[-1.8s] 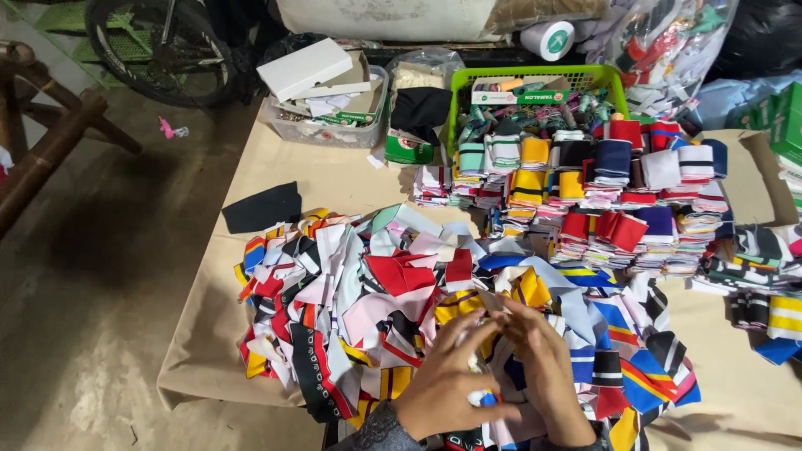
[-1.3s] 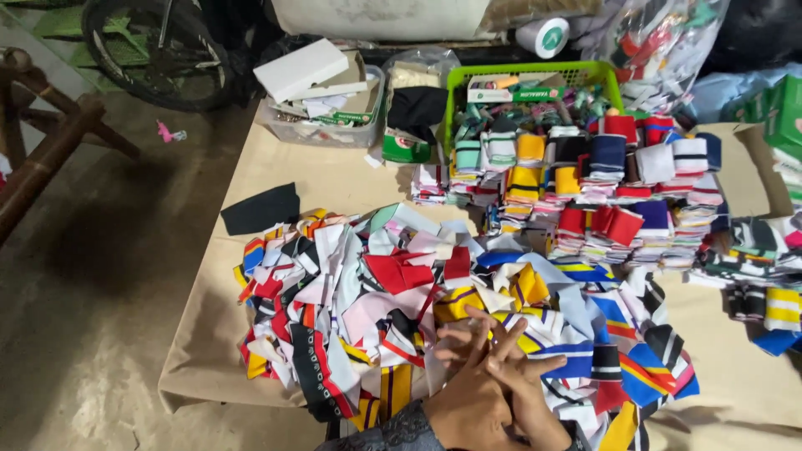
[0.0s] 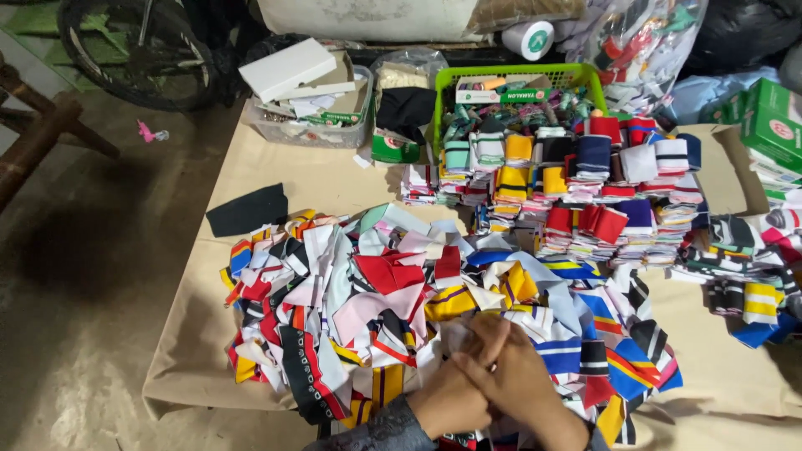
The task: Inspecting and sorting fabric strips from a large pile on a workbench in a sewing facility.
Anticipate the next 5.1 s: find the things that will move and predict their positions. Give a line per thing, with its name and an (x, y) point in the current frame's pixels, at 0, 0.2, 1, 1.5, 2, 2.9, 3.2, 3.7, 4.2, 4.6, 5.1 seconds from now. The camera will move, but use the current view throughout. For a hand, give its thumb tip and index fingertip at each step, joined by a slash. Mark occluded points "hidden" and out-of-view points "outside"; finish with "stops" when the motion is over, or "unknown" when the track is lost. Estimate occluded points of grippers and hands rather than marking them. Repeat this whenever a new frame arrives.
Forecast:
black and red patterned fabric strip: (458, 432) (458, 432) (458, 432) (458, 432) (458, 432) (458, 432) (458, 432) (458, 432) (458, 432) (449, 440) (545, 302)
left hand: (502, 402)/(516, 319) (489, 358)/(495, 350) (478, 316)/(485, 316) (475, 312)/(485, 310) (474, 314)/(483, 307) (478, 315)/(480, 311) (477, 312)/(479, 312) (475, 299)/(476, 299) (472, 306)/(476, 303) stops
right hand: (461, 357)/(470, 330) (543, 357)/(559, 323) (545, 384)/(541, 337) (520, 368)/(500, 336) (532, 353)/(518, 344) (564, 344)/(563, 322) (550, 334)/(564, 312) (556, 384)/(537, 370) (538, 390)/(533, 363) outside/(449, 419) (542, 334)/(553, 302)

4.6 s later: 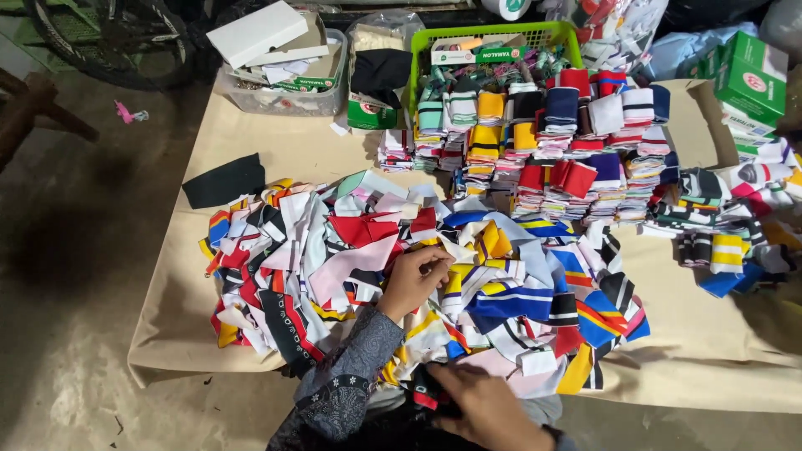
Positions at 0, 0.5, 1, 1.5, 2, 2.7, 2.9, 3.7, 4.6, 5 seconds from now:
black and red patterned fabric strip: (426, 387) (515, 252) (475, 239) (475, 239) (479, 237) (442, 260) (429, 266) (434, 248) (422, 239) (427, 237)
yellow and white fabric strip with navy stripes: (470, 279) (470, 279) (468, 283) (470, 285) (488, 289) (472, 285) stops
left hand: (449, 264)/(452, 262) (448, 264)/(453, 260) (445, 263)/(451, 260) (449, 265)/(454, 261) (472, 269)/(481, 261) (443, 243)/(444, 242) (433, 247)/(435, 243) (398, 211)/(405, 207) stops
right hand: (440, 415)/(426, 368) (512, 283)/(522, 251) (481, 291)/(487, 277) (487, 292)/(493, 279) (506, 303)/(501, 276) (515, 309)/(498, 296) (506, 308)/(497, 296) (503, 248)/(504, 246) (475, 240)/(474, 245) (598, 259)/(617, 263)

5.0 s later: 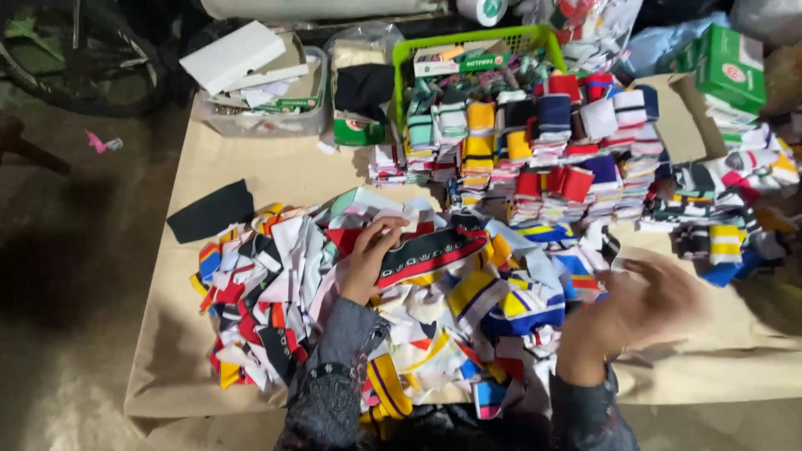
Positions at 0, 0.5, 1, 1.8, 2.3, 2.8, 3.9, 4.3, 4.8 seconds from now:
black and red patterned fabric strip: (429, 253) (411, 274) (433, 263) (474, 254) (460, 268) (454, 270) (480, 261) (497, 259) (505, 271)
left hand: (399, 227)/(405, 227) (371, 254)/(375, 248) (440, 231)/(426, 239) (477, 261)/(481, 257) (472, 255)/(478, 228) (459, 245)/(468, 236) (465, 264)/(468, 247) (468, 262)/(465, 249) (469, 277)/(470, 264)
right hand: (609, 267)/(630, 271) (556, 268)/(559, 250) (496, 249)/(488, 241) (487, 242)/(487, 241) (482, 265)/(489, 272) (467, 258)/(468, 246) (520, 234)/(521, 226) (564, 241)/(566, 240) (569, 259)/(568, 252)

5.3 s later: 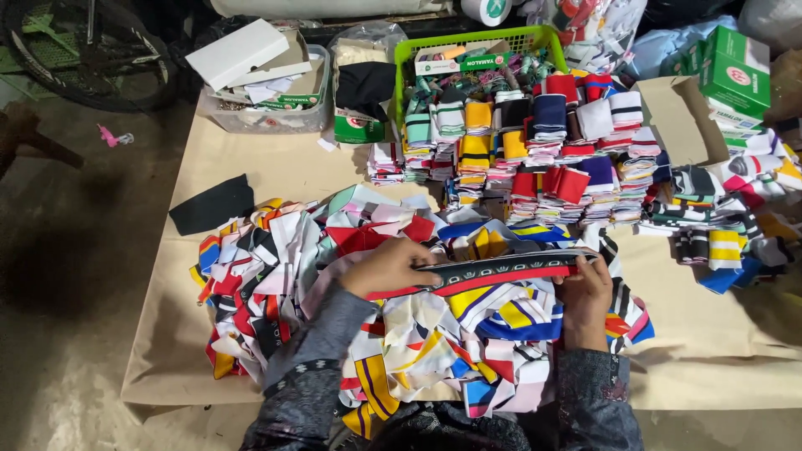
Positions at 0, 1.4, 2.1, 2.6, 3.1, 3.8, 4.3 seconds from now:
black and red patterned fabric strip: (491, 271) (484, 262) (420, 263) (444, 267) (447, 274) (454, 276) (465, 285)
left hand: (435, 281)/(432, 276) (381, 246)/(382, 239) (410, 252)/(408, 253) (418, 266)/(408, 250) (439, 288)/(451, 277) (422, 282)/(425, 272) (429, 304)/(435, 290)
right hand: (579, 261)/(576, 253) (611, 261)/(604, 265) (427, 261)/(433, 254) (469, 290)/(456, 265) (463, 292)/(447, 257) (491, 275)/(480, 264) (513, 263)/(497, 255)

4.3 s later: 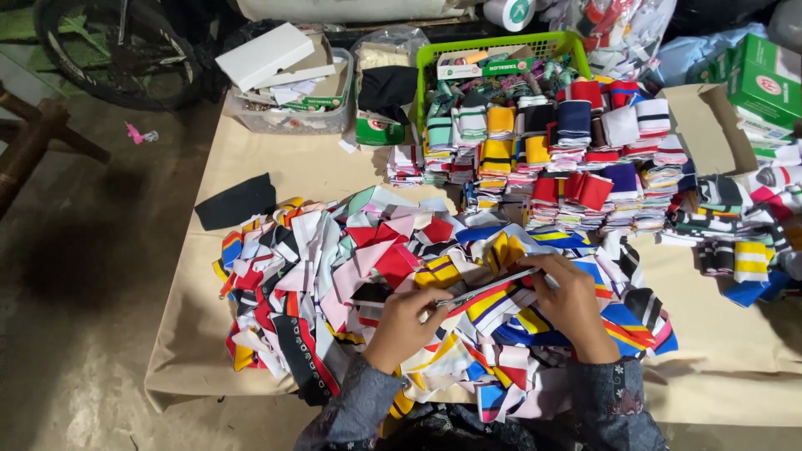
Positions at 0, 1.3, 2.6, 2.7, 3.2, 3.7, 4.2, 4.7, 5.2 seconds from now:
black and red patterned fabric strip: (485, 291) (472, 267) (468, 262) (471, 264) (474, 285) (461, 262) (468, 259) (464, 263) (461, 260)
left hand: (448, 308)/(454, 295) (464, 274)/(472, 268) (465, 279)/(474, 246) (468, 274)/(477, 256) (470, 283)/(470, 265) (456, 253)/(458, 239) (474, 261)/(461, 228) (461, 256)/(463, 240) (453, 254)/(458, 240)
right hand: (534, 271)/(517, 262) (524, 280)/(516, 259) (484, 272)/(479, 260) (485, 270)/(482, 258) (483, 268)/(481, 262) (467, 255)/(469, 250) (473, 257)/(471, 243) (482, 257)/(470, 245) (478, 265)/(467, 244)

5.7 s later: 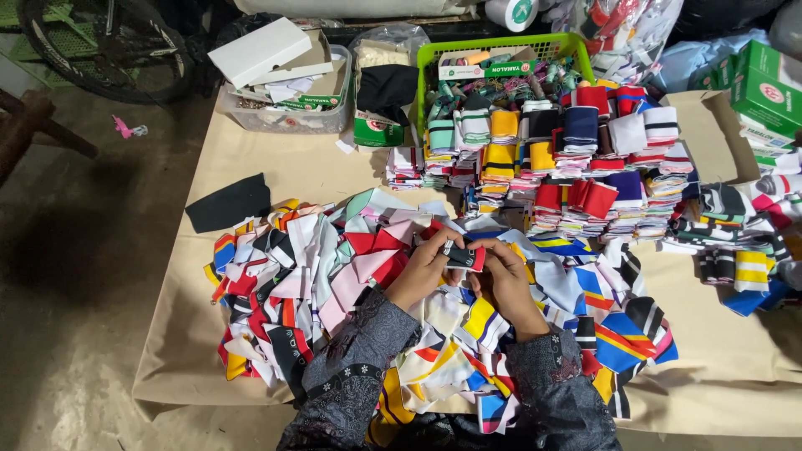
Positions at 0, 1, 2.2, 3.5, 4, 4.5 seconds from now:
black and red patterned fabric strip: (464, 257) (464, 251) (466, 254) (467, 251) (466, 246) (460, 239)
left hand: (449, 253)/(464, 246) (457, 244)/(457, 241) (458, 243)/(458, 237) (458, 241)/(459, 243) (463, 244)/(457, 234) (452, 236)/(448, 234)
right hand: (485, 257)/(468, 247) (465, 258)/(461, 252) (465, 260)/(458, 254) (473, 255)/(465, 248) (478, 249)/(470, 247) (466, 252)/(463, 251)

